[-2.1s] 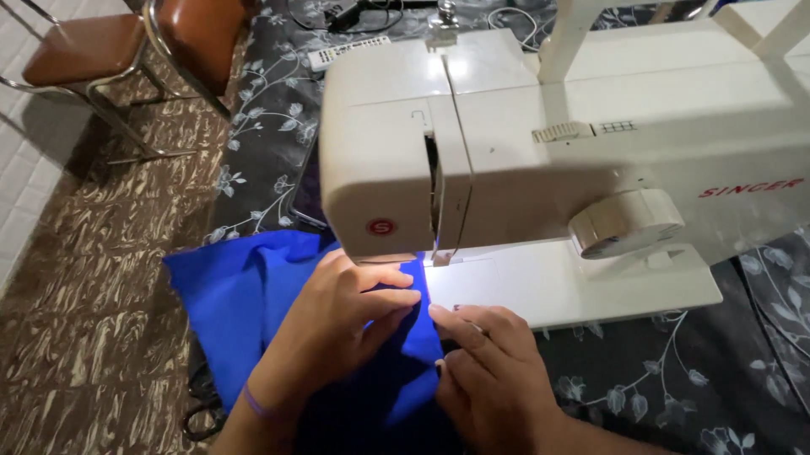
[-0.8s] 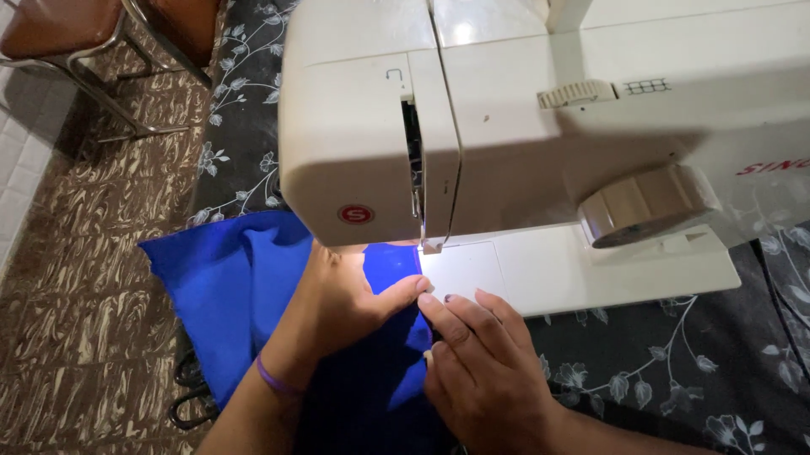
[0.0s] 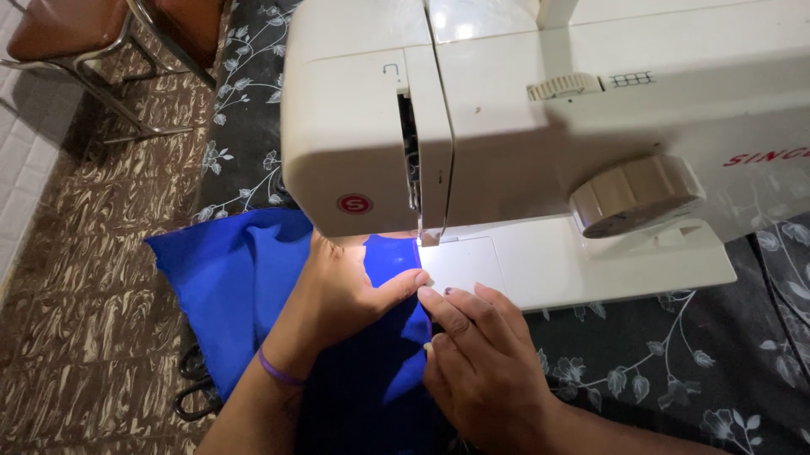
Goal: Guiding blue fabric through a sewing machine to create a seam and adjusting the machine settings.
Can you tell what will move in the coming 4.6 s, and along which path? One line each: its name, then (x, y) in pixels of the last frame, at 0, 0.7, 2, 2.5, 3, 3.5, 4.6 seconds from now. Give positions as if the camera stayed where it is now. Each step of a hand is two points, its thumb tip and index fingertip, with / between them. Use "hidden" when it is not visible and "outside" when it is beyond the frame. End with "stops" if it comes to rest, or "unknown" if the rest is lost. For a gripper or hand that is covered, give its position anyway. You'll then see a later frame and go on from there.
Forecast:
left hand: (420, 274)/(421, 237) (400, 295)/(411, 280) (384, 286)/(414, 261) (384, 283)/(413, 255) (377, 283)/(410, 249) (375, 287)/(402, 259) (405, 305)/(418, 279)
right hand: (426, 339)/(438, 339) (427, 331)/(439, 331) (424, 328)/(436, 336) (425, 324)/(440, 339) (412, 331)/(434, 343) (418, 344)/(426, 343) (421, 355)/(433, 359)

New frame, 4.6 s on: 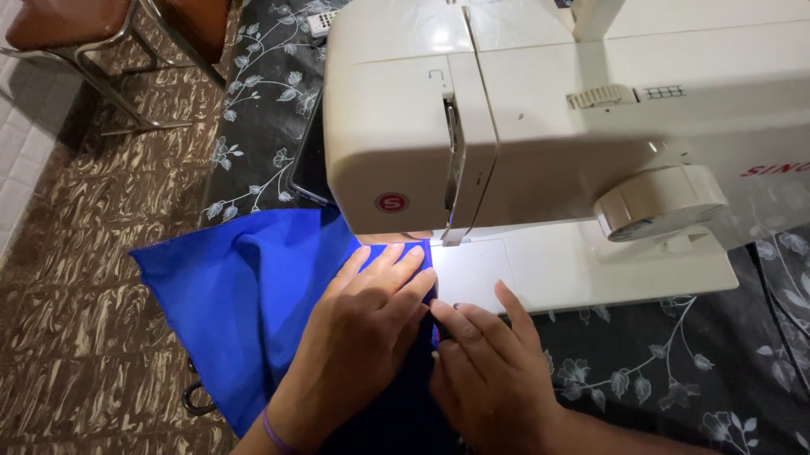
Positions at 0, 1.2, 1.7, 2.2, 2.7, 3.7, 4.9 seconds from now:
left hand: (419, 304)/(432, 278) (415, 297)/(427, 277) (417, 286)/(425, 268) (417, 280)/(428, 257) (415, 271)/(407, 247) (407, 257)/(423, 227) (430, 281)/(414, 256)
right hand: (435, 353)/(445, 357) (433, 346)/(431, 327) (427, 334)/(431, 316) (428, 327)/(435, 315) (428, 314)/(437, 308) (437, 292)/(446, 295) (450, 354)/(472, 371)

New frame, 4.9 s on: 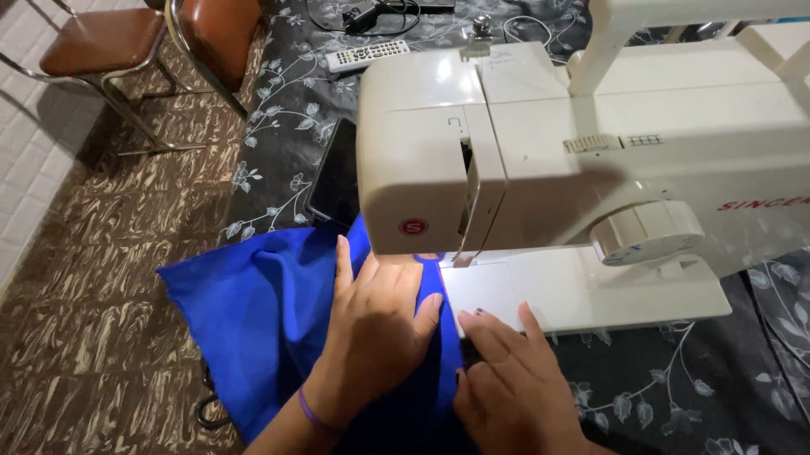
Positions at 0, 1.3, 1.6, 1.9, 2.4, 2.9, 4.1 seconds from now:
blue fabric: (304, 322) (300, 327) (301, 327) (300, 327) (295, 327) (290, 326) (278, 311)
left hand: (439, 302)/(425, 278) (443, 302)/(412, 297) (444, 301)/(417, 288) (442, 300)/(420, 274) (441, 296)/(422, 266) (439, 286)/(436, 252) (421, 284)/(424, 261)
right hand: (458, 373)/(478, 390) (451, 378)/(458, 386) (450, 380)/(456, 384) (453, 377)/(453, 380) (441, 366)/(447, 362) (441, 353)/(446, 354) (427, 338)/(446, 345)

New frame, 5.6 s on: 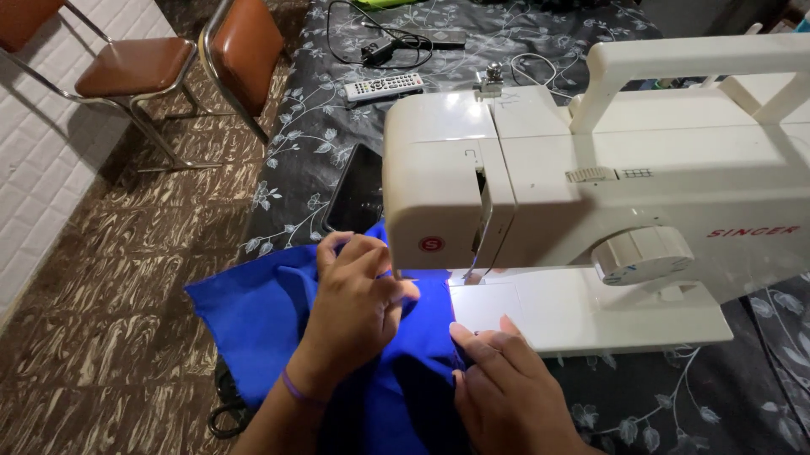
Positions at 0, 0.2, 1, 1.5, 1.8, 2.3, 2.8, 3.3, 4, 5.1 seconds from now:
blue fabric: (291, 329) (300, 326) (296, 328) (298, 325) (297, 321) (293, 327) (297, 324) (297, 324) (304, 322) (313, 322)
left hand: (399, 289)/(414, 301) (430, 317)/(446, 321) (437, 319)/(434, 329) (437, 326)/(454, 313) (441, 323)/(451, 318) (430, 334)/(452, 338) (407, 341)/(456, 353) (422, 332)/(449, 343) (439, 341)/(455, 347) (448, 347)/(464, 360)
right hand: (455, 373)/(467, 387) (458, 372)/(465, 379) (457, 378)/(471, 382) (456, 384)/(474, 400) (458, 385)/(475, 400) (454, 393)/(479, 409) (463, 391)/(481, 413) (468, 386)/(480, 410) (464, 389)/(479, 409) (464, 393)/(481, 411)

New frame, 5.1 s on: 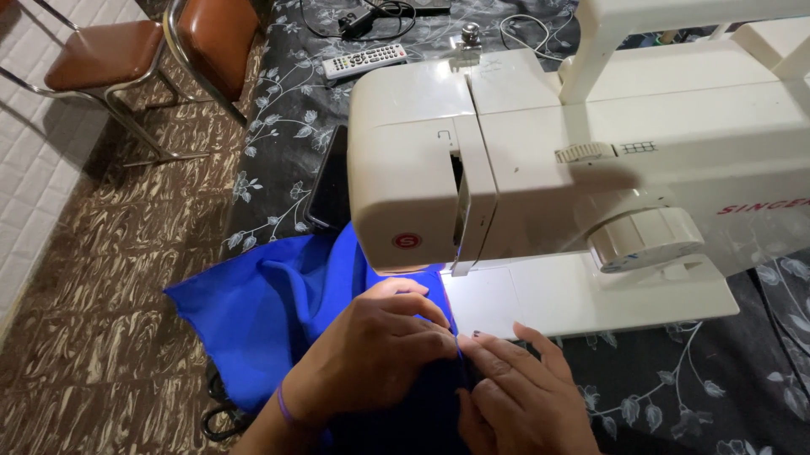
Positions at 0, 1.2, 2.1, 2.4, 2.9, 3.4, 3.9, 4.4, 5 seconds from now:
blue fabric: (294, 324) (286, 324) (282, 325) (279, 325) (273, 323) (270, 321) (268, 317) stops
left hand: (438, 341)/(456, 353) (439, 328)/(449, 314) (433, 323)/(447, 313) (430, 317)/(443, 310) (425, 315)/(440, 303) (422, 312)/(436, 295) (418, 300)/(427, 274) (411, 292)/(433, 253) (412, 283)/(416, 250)
right hand: (458, 387)/(477, 403) (455, 392)/(468, 399) (448, 388)/(460, 396) (445, 382)/(464, 397) (444, 375)/(463, 391) (444, 369)/(461, 380) (442, 361)/(461, 372) (440, 353)/(455, 362) (441, 348)/(459, 360)

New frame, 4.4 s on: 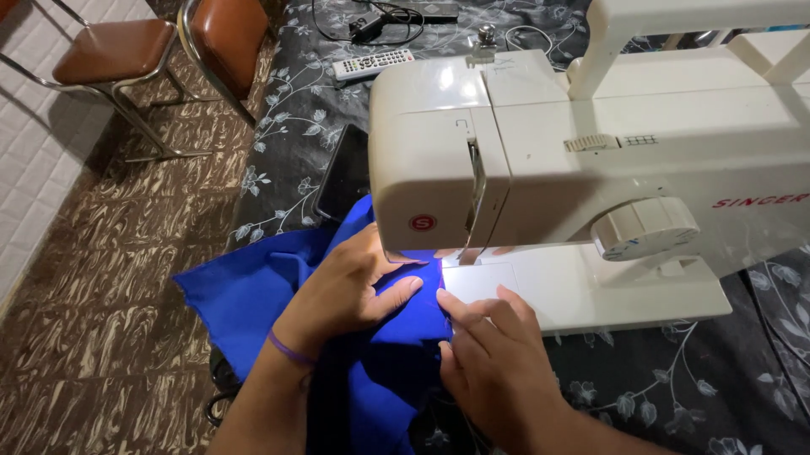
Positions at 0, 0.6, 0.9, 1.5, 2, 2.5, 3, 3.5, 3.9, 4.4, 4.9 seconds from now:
left hand: (417, 282)/(440, 244) (418, 274)/(423, 243) (417, 271)/(417, 240) (428, 287)/(429, 262) (437, 299)/(443, 290) (433, 294)/(444, 287) (433, 289)/(444, 277) (424, 286)/(435, 263) (422, 273)/(420, 265) (415, 265)/(370, 267) (412, 263)/(387, 257)
right hand: (443, 342)/(458, 351) (444, 338)/(462, 349) (448, 338)/(464, 346) (452, 339)/(471, 349) (456, 344)/(472, 351) (459, 345)/(474, 354) (461, 341)/(474, 352) (456, 343)/(472, 352) (456, 342)/(470, 351) stops

